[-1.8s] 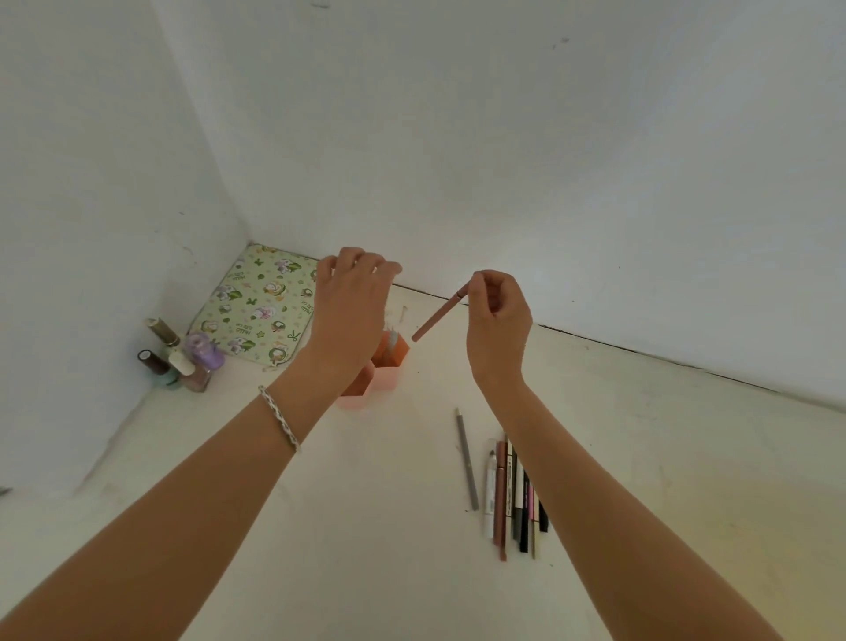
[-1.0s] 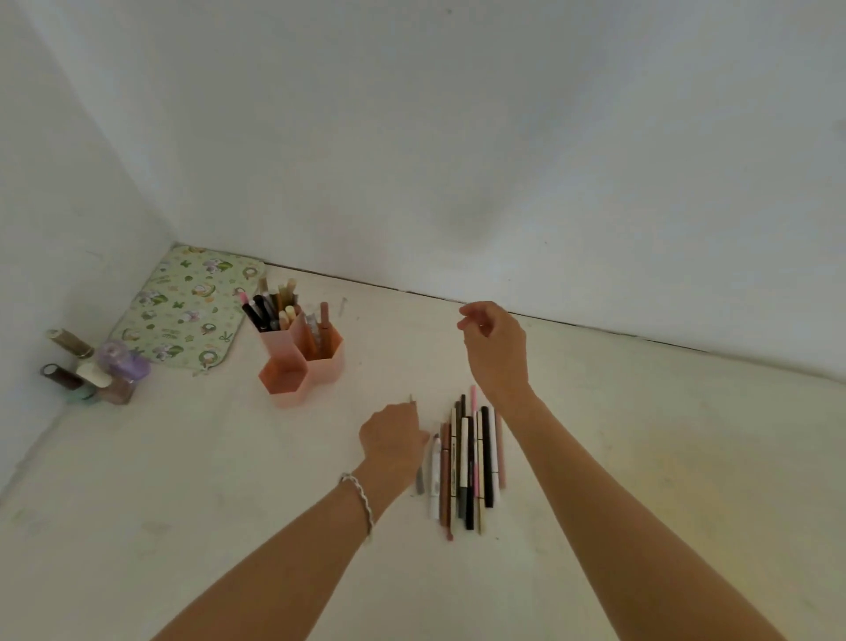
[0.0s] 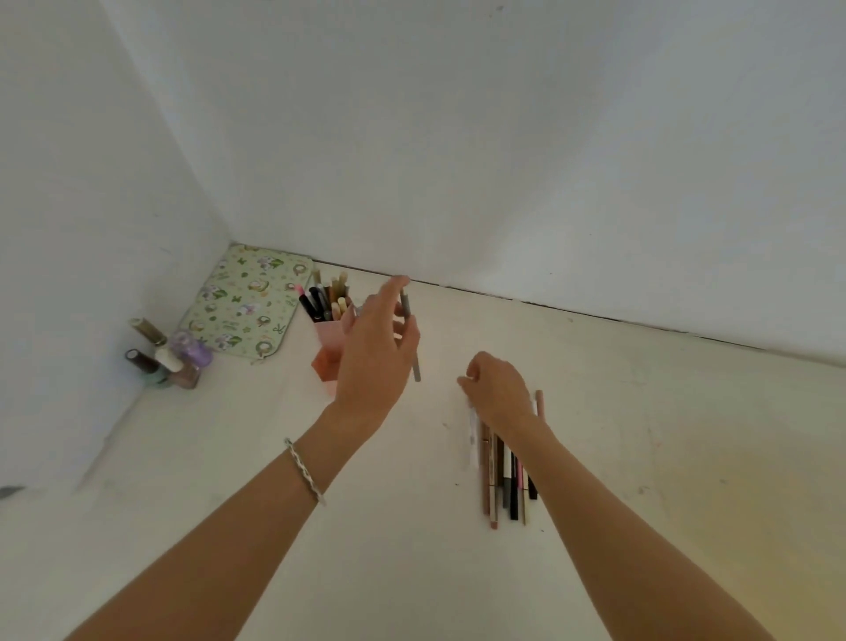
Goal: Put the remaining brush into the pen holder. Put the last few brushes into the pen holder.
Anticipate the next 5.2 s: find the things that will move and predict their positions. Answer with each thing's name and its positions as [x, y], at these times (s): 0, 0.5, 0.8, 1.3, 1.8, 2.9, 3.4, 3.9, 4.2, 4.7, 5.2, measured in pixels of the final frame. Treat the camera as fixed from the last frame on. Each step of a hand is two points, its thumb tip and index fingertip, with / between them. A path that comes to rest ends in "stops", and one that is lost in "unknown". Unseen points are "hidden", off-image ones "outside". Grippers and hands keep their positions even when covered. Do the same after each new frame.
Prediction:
grey makeup pencil: [411, 337] [402, 331] [397, 327] [389, 323] [389, 323] [389, 323] [389, 323] [389, 323] [389, 323] [389, 323] hidden
white pen with clear cap: [473, 434] [451, 328] [384, 309] [365, 336] stops
rose-brown makeup pencil: [484, 472] [484, 472] [484, 472] [484, 472] [462, 432] hidden hidden hidden hidden hidden hidden
slim beige makeup pencil: [492, 476] [492, 476] [492, 476] [492, 476] [492, 476] [445, 319] [377, 325] hidden hidden hidden hidden
slim dusty-rose makeup pencil: [494, 486] [494, 486] [494, 486] [494, 486] [494, 486] [494, 486] [494, 486] [494, 486] [493, 480] [516, 358] [362, 251]
pale pink makeup pencil: [541, 407] [541, 407] [541, 407] [541, 407] [541, 407] [541, 407] [541, 407] [541, 407] [541, 407] [575, 434] [557, 338]
left hand: [412, 315]/[410, 279] [362, 298]/[355, 290] [311, 269]/[317, 233] [459, 406]/[451, 397] [465, 408]/[457, 399] [356, 308]/[353, 298] [329, 290]/[340, 262] [491, 425]/[484, 417] [489, 432]/[482, 425] [484, 340]/[481, 292] [350, 261]/[333, 220]
right hand: [464, 375]/[471, 378] [475, 285]/[477, 288] [419, 277]/[419, 275] [478, 297]/[464, 281] [515, 368]/[505, 370] [491, 280]/[493, 269] [387, 310]/[385, 299] [533, 318]/[515, 304] [573, 342]/[555, 330] [544, 393]/[547, 410] [536, 317]/[543, 291]

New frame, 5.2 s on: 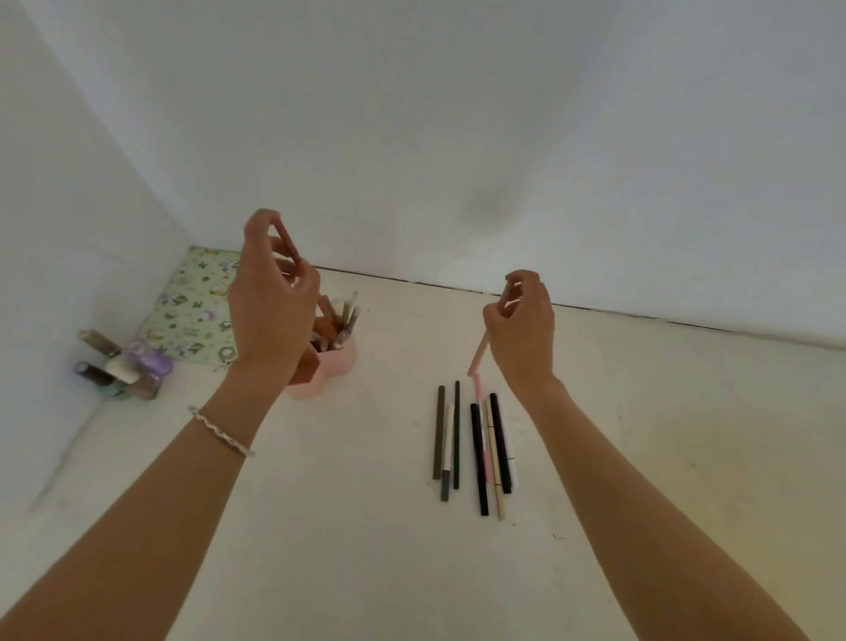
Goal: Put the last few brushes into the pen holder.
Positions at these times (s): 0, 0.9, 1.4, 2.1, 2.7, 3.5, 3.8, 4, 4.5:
dark brown makeup pencil: [439, 432] [439, 432] [443, 415] [390, 292] hidden hidden hidden hidden hidden
slim white makeup pencil: [513, 460] [513, 460] [513, 460] [526, 398] [380, 280] [340, 332] [340, 332] [340, 332] hidden
cream pencil with grey cap: [447, 452] [447, 452] [447, 452] [447, 452] [447, 452] [447, 452] [475, 471] [481, 391] [319, 270]
black makeup pencil: [501, 443] [501, 443] [501, 443] [501, 443] [501, 443] [501, 443] [501, 443] [501, 443] [500, 399]
left hand: [301, 262]/[277, 219] [349, 332]/[357, 320] [438, 411]/[433, 397] [380, 285]/[369, 239] [281, 280]/[286, 264] [458, 435]/[458, 419] [470, 426]/[457, 403] [462, 373]/[451, 327] [316, 275]/[300, 226]
right hand: [498, 310]/[504, 284] [402, 305]/[396, 276] [549, 341]/[537, 327] [520, 364]/[517, 344] [398, 266]/[405, 244] [517, 342]/[502, 324] [545, 369]/[531, 354] [512, 403]/[509, 388] [500, 372]/[507, 352]

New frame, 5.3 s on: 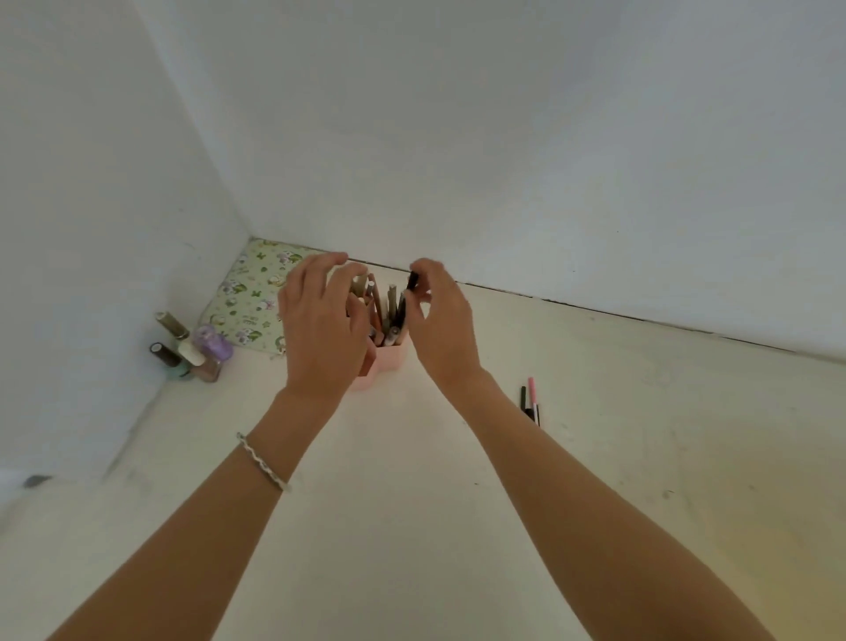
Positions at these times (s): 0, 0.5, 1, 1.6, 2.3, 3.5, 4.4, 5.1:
pink hexagonal pen holder: [381, 358] [381, 358] [381, 358] [381, 358] [381, 358] [381, 358] [381, 358] [363, 349]
black makeup pencil: [404, 301] [400, 320] [400, 320] [400, 320] [400, 320] [400, 320] [400, 320] hidden
slim dark green makeup pencil: [524, 398] [524, 398] [538, 399] [483, 307] [389, 310] hidden hidden hidden
slim gold makeup pencil: [556, 472] [556, 472] [556, 472] [581, 409] [437, 276] hidden hidden hidden
long black makeup pencil: [540, 467] [540, 467] [540, 467] [540, 467] [540, 467] [483, 326] [383, 307] hidden
bright pink and silver makeup pencil: [533, 398] [533, 398] [533, 398] [533, 398] [533, 398] [513, 450] [445, 257] [400, 302]
left hand: [345, 297]/[356, 273] [514, 416]/[510, 403] [509, 387]/[493, 342] [451, 277]/[441, 238] [334, 273]/[343, 251] [475, 296]/[480, 270] [352, 267]/[353, 251] [372, 319]/[332, 279]
right hand: [413, 296]/[406, 278] [594, 326]/[581, 301] [578, 417]/[565, 409] [572, 369]/[577, 344] [459, 257]/[472, 228] [514, 400]/[508, 374] [466, 245]/[491, 203] [364, 364]/[404, 309]

